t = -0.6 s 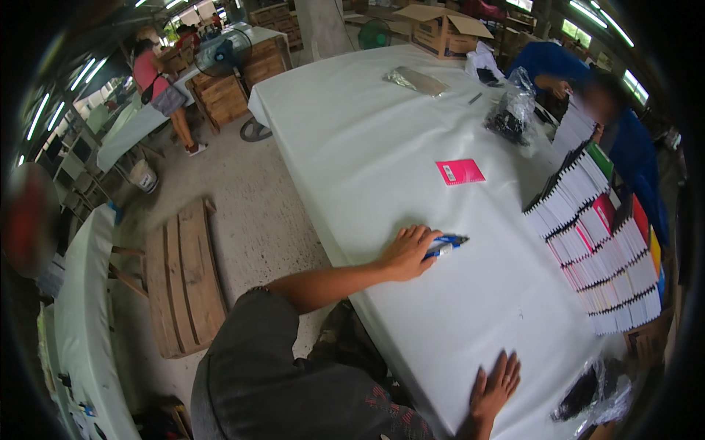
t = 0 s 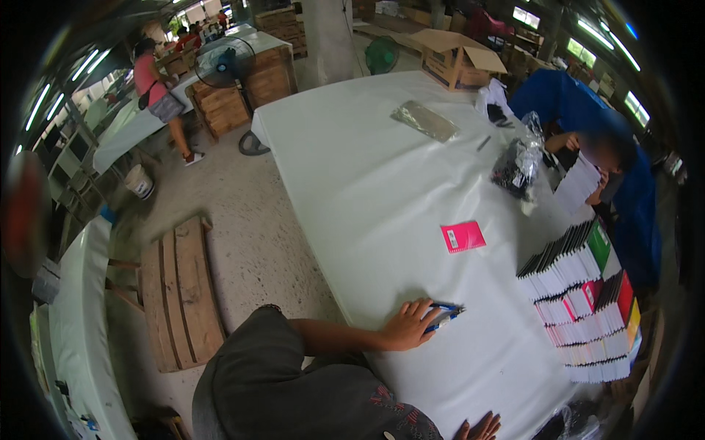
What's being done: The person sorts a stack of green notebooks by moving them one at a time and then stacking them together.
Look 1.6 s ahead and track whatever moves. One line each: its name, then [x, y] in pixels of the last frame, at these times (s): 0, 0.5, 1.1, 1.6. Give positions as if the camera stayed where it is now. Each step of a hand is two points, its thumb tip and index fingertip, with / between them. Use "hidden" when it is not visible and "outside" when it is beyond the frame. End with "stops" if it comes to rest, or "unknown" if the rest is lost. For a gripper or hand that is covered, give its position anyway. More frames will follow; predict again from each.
blue-handled pliers: [444, 315] [433, 329] [422, 323] [436, 295]
left hand: [433, 332]/[440, 308] [419, 345]/[430, 321] [407, 336]/[419, 312] [423, 314]/[426, 291]

